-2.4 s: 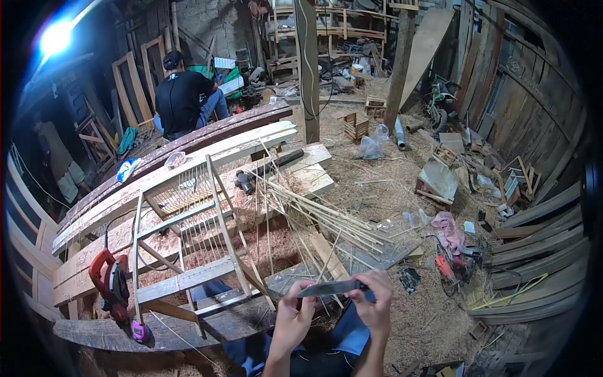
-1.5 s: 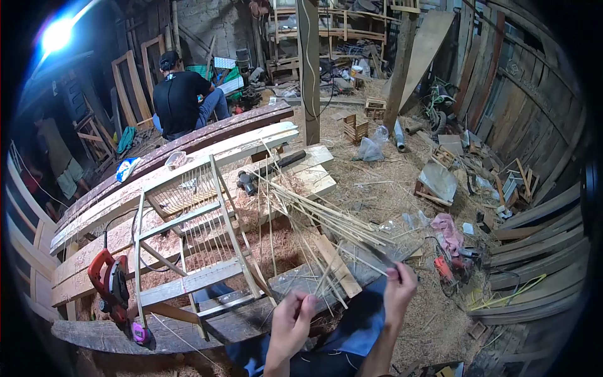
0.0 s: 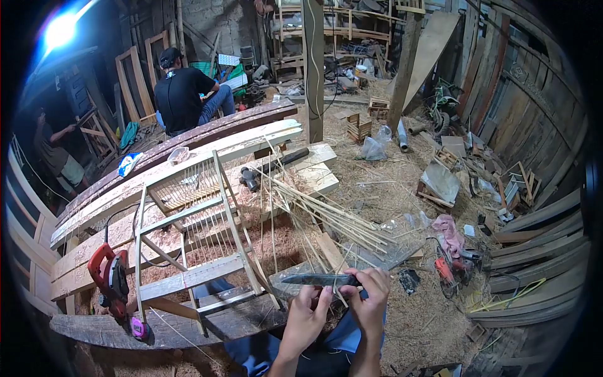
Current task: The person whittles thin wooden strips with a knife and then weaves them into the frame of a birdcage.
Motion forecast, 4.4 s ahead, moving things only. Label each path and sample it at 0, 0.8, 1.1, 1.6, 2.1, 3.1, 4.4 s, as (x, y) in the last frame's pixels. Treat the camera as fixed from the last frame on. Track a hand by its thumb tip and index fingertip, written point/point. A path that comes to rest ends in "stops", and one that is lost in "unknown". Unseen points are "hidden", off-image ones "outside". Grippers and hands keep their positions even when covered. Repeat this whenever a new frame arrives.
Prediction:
knife with black handle: (325, 280) (345, 277) (347, 277) (401, 256) (350, 272) (319, 295) (311, 291)
thin wooden strip: (331, 292) (332, 289) (334, 288) (286, 286) (310, 282) (323, 299) (315, 299)
left hand: (328, 287)/(325, 291) (330, 287)/(330, 284) (332, 287)/(332, 284) (294, 281)/(297, 282) (309, 278)/(312, 284) (327, 292)/(332, 294) (316, 288)/(322, 293)
right hand: (336, 285)/(348, 270) (351, 281)/(364, 269) (354, 280)/(366, 269) (397, 267)/(404, 261) (357, 276)/(367, 267) (326, 297)/(335, 283) (320, 294)/(330, 281)

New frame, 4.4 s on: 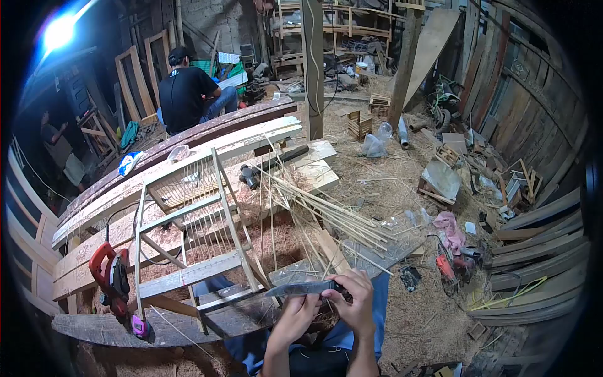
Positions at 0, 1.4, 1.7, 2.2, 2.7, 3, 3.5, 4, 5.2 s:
knife with black handle: (310, 288) (361, 270) (320, 282) (311, 286) (378, 253) (369, 263) (307, 285) (376, 268) (328, 287)
thin wooden strip: (314, 297) (307, 281) (304, 291) (315, 293) (306, 289) (302, 282) (314, 294) (320, 290) (320, 297)
left hand: (315, 285)/(321, 291) (305, 274)/(310, 285) (305, 278)/(313, 286) (315, 290)/(318, 301) (307, 285)/(311, 295) (301, 277)/(307, 288) (318, 289)/(319, 289) (322, 294)/(321, 289) (323, 295)/(322, 287)
right hand: (319, 291)/(329, 278) (364, 273)/(373, 265) (328, 285)/(338, 273) (323, 287)/(329, 274) (374, 267)/(379, 260) (375, 270)/(381, 261) (320, 288)/(329, 277) (371, 263)/(376, 261) (339, 284)/(350, 275)

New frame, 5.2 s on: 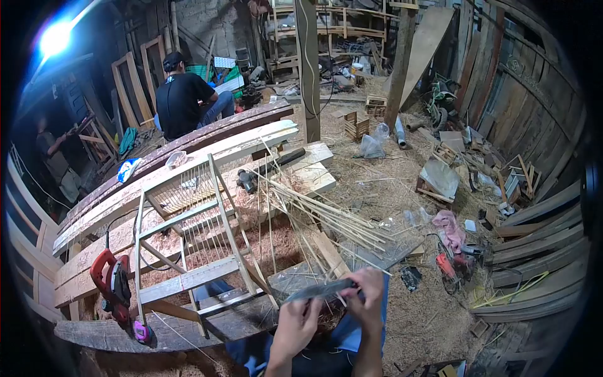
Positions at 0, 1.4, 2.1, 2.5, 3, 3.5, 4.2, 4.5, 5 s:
knife with black handle: (326, 289) (321, 297) (361, 274) (316, 291) (401, 253) (305, 288) (392, 257) (329, 281) (324, 286)
left hand: (321, 297)/(320, 290) (329, 298)/(329, 283) (318, 292)/(322, 279) (320, 293)/(323, 287) (311, 295)/(313, 287) (312, 293)/(316, 276) (306, 292)/(312, 276) (308, 289)/(316, 283) (318, 295)/(322, 280)
right hand: (337, 286)/(347, 277) (329, 300)/(340, 284) (364, 279)/(371, 271) (326, 294)/(336, 280) (401, 261)/(402, 261) (319, 291)/(331, 279) (397, 261)/(401, 259) (340, 283)/(350, 274) (334, 287)/(348, 276)

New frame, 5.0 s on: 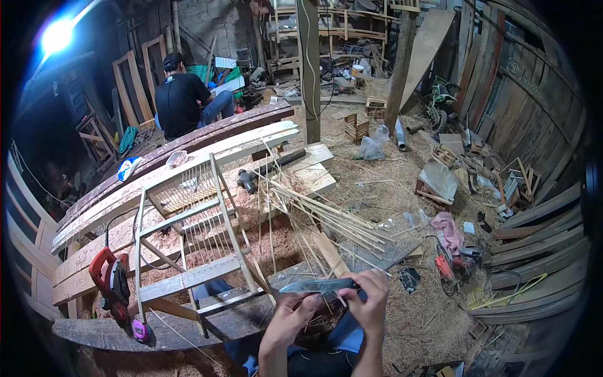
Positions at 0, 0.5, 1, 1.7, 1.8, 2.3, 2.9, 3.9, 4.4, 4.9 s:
knife with black handle: (324, 286) (361, 268) (316, 286) (364, 267) (357, 274) (321, 288) (324, 282) (369, 259) (313, 287) (331, 279)
right hand: (335, 286)/(348, 275) (368, 274)/(376, 268) (325, 289)/(337, 278) (369, 272)/(376, 267) (364, 278)/(371, 270) (331, 290)/(343, 278) (335, 284)/(346, 274) (374, 266)/(382, 262) (323, 290)/(337, 278) (338, 283)/(349, 273)

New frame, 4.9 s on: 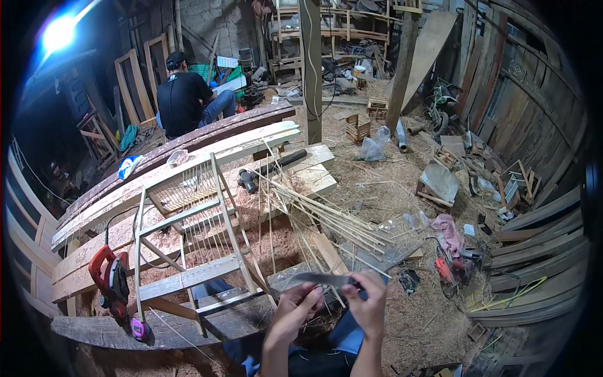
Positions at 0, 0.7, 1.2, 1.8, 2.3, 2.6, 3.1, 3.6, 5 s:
knife with black handle: (331, 280) (342, 274) (357, 269) (326, 282) (333, 280) (311, 285) (345, 276) (322, 287) (320, 285)
thin wooden strip: (318, 290) (313, 290) (315, 289) (315, 292) (305, 288) (307, 295) (312, 291) (311, 298) (319, 298)
left hand: (320, 288)/(323, 275) (315, 286)/(320, 275) (316, 284)/(319, 274) (318, 286)/(321, 276) (306, 284)/(310, 272) (310, 287)/(316, 282) (312, 286)/(317, 278) (315, 289)/(320, 274) (320, 296)/(323, 287)
right hand: (338, 284)/(348, 274) (345, 278)/(356, 271) (363, 274)/(369, 269) (333, 288)/(348, 277) (340, 284)/(354, 273) (320, 290)/(333, 278) (351, 279)/(365, 271) (334, 289)/(349, 276) (328, 290)/(340, 278)

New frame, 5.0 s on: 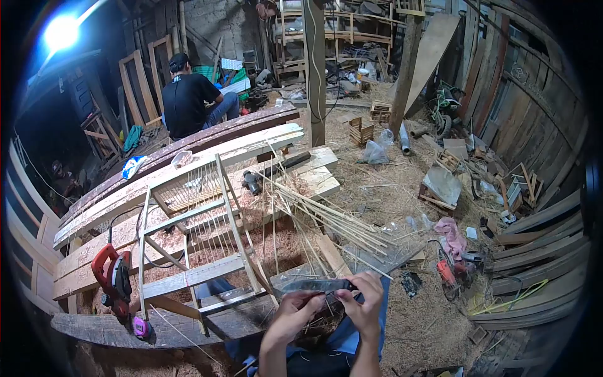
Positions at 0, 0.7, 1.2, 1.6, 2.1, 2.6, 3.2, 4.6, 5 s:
knife with black handle: (323, 285) (370, 267) (326, 286) (388, 263) (328, 284) (401, 256) (319, 287) (382, 271) (314, 299)
thin wooden strip: (321, 298) (315, 294) (317, 299) (308, 303) (318, 300) (304, 302) (321, 297) (306, 291) (314, 306)
left hand: (322, 296)/(326, 288) (319, 292)/(321, 277) (319, 294)/(323, 287) (313, 299)/(320, 287) (318, 295)/(321, 282) (311, 297)/(316, 283) (326, 292)/(326, 292) (306, 287)/(309, 287) (323, 294)/(320, 288)
right hand: (331, 290)/(343, 278) (379, 270)/(389, 266) (336, 288)/(350, 277) (391, 269)/(399, 266) (339, 286)/(351, 276) (405, 265)/(410, 266) (331, 290)/(345, 278) (386, 277)/(393, 272) (323, 302)/(336, 286)

